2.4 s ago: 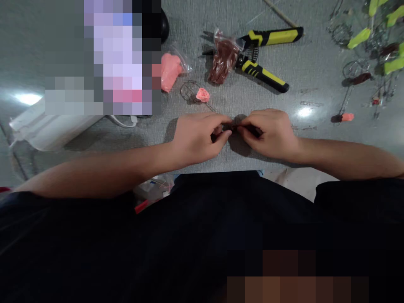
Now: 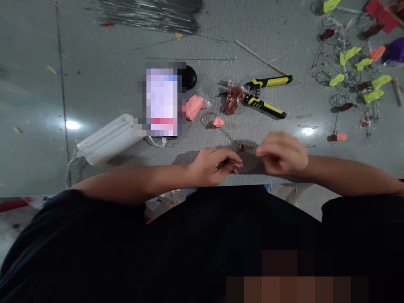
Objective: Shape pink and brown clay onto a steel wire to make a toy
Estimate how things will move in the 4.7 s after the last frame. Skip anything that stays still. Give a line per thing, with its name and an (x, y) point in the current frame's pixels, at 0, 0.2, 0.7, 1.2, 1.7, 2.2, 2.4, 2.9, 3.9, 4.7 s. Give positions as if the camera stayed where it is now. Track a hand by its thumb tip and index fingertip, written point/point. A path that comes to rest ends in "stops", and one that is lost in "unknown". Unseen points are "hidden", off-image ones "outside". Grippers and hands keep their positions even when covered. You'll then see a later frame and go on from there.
left hand: (238, 164)/(239, 166) (236, 161)/(239, 159) (232, 149)/(236, 149) (229, 153)/(234, 154) (233, 148)/(233, 153) unknown
right hand: (253, 148)/(251, 150) (264, 120)/(262, 120) (251, 121)/(246, 121) (247, 135)/(251, 135) (252, 139)/(249, 131) (252, 134)/(250, 134) (249, 134)/(248, 135) (250, 134)/(248, 136) (244, 136)/(244, 137) (247, 128)/(250, 127)

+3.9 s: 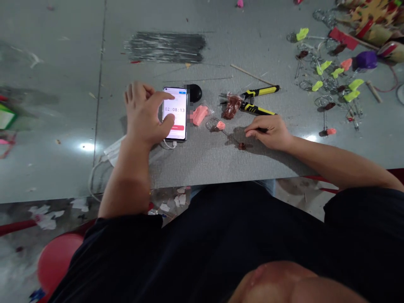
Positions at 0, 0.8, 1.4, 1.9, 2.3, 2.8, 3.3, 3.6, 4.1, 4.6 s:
left hand: (171, 115)/(172, 99) (174, 118)/(172, 100) (162, 114)/(160, 102) (209, 153)/(208, 151) (245, 145)/(253, 142) (251, 152)/(253, 148) (248, 144)/(247, 145) (250, 143)/(244, 144) (237, 149)/(244, 137) (235, 153)/(243, 141)
right hand: (243, 134)/(244, 136) (245, 127)/(248, 127) (246, 127)/(247, 126) (250, 135)/(254, 138) (256, 152)/(252, 134) (254, 159)/(247, 136) (246, 151)/(246, 142) (249, 148)/(247, 144) (248, 145)/(247, 144) (246, 151)/(246, 150)

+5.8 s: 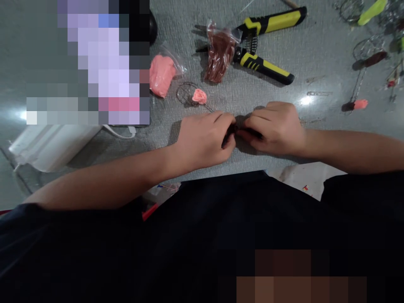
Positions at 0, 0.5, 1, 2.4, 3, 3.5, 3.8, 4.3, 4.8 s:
small brown clay piece: (234, 129) (234, 128) (235, 128) (234, 129) (233, 143) (233, 131) (235, 131) (234, 134) (235, 131)
left hand: (230, 134)/(231, 128) (229, 132)/(231, 128) (228, 130)/(230, 127) (201, 102)/(199, 103) (233, 151)/(247, 138) (236, 152)/(235, 145) (242, 150)/(233, 144) (248, 156)/(238, 143) (202, 117)/(212, 114)
right hand: (238, 131)/(247, 130) (238, 130)/(244, 129) (241, 128)/(242, 128) (243, 124)/(241, 124) (242, 151)/(234, 148) (240, 158)/(234, 155) (247, 148)/(234, 147) (244, 154)/(234, 146) (257, 107)/(250, 103)

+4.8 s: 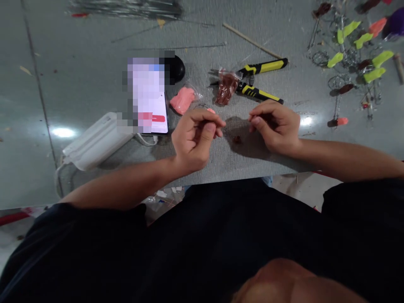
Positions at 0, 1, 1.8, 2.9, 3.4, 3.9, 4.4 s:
left hand: (214, 127)/(221, 125) (222, 143)/(230, 150) (223, 144)/(231, 150) (237, 146)/(237, 143) (231, 141)/(239, 135) (234, 135)/(234, 134) (240, 142)/(236, 136)
right hand: (254, 121)/(249, 118) (241, 142)/(241, 140) (244, 135)/(246, 140) (247, 160)/(230, 146) (252, 159)/(233, 136) (239, 150)/(235, 137) (242, 140)/(238, 139)

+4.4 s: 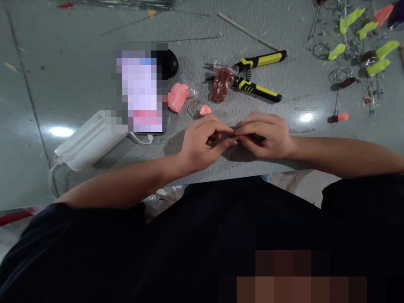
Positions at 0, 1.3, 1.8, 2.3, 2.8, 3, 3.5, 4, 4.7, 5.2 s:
left hand: (237, 139)/(232, 134) (232, 144)/(227, 140) (231, 145)/(231, 142) (232, 146)/(231, 143) (226, 139)/(228, 130) (230, 144)/(231, 130) (235, 146)/(235, 143) (230, 139)/(233, 140) (154, 107)/(132, 71) (149, 109)/(136, 79)
right hand: (238, 138)/(234, 137) (235, 127)/(232, 132) (243, 133)/(234, 132) (234, 141)/(235, 135) (239, 133)/(239, 124) (235, 144)/(233, 134) (240, 142)/(231, 146) (257, 110)/(253, 112) (243, 110)/(238, 110) (244, 109)/(239, 109)

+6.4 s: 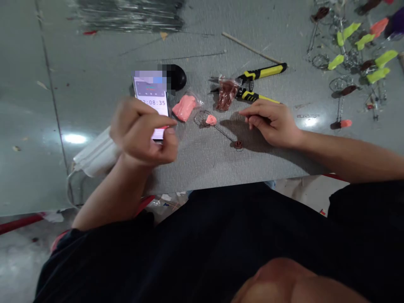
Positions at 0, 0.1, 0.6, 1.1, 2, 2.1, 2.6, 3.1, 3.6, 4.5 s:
left hand: (174, 129)/(170, 122) (189, 137)/(187, 134) (229, 156)/(237, 151) (227, 152)/(234, 149) (230, 149)/(233, 145) (231, 149)/(233, 143) (235, 149)/(238, 144) (242, 155)/(244, 151) (242, 156)/(244, 148) (232, 139)/(240, 130)
right hand: (249, 117)/(238, 118) (247, 120)/(239, 120) (243, 132)/(245, 134) (241, 138)/(245, 138) (242, 139)/(243, 139) (241, 141)/(244, 139) (240, 158)/(240, 150) (238, 163)/(239, 156) (243, 149)/(243, 152) (242, 147)/(240, 146)

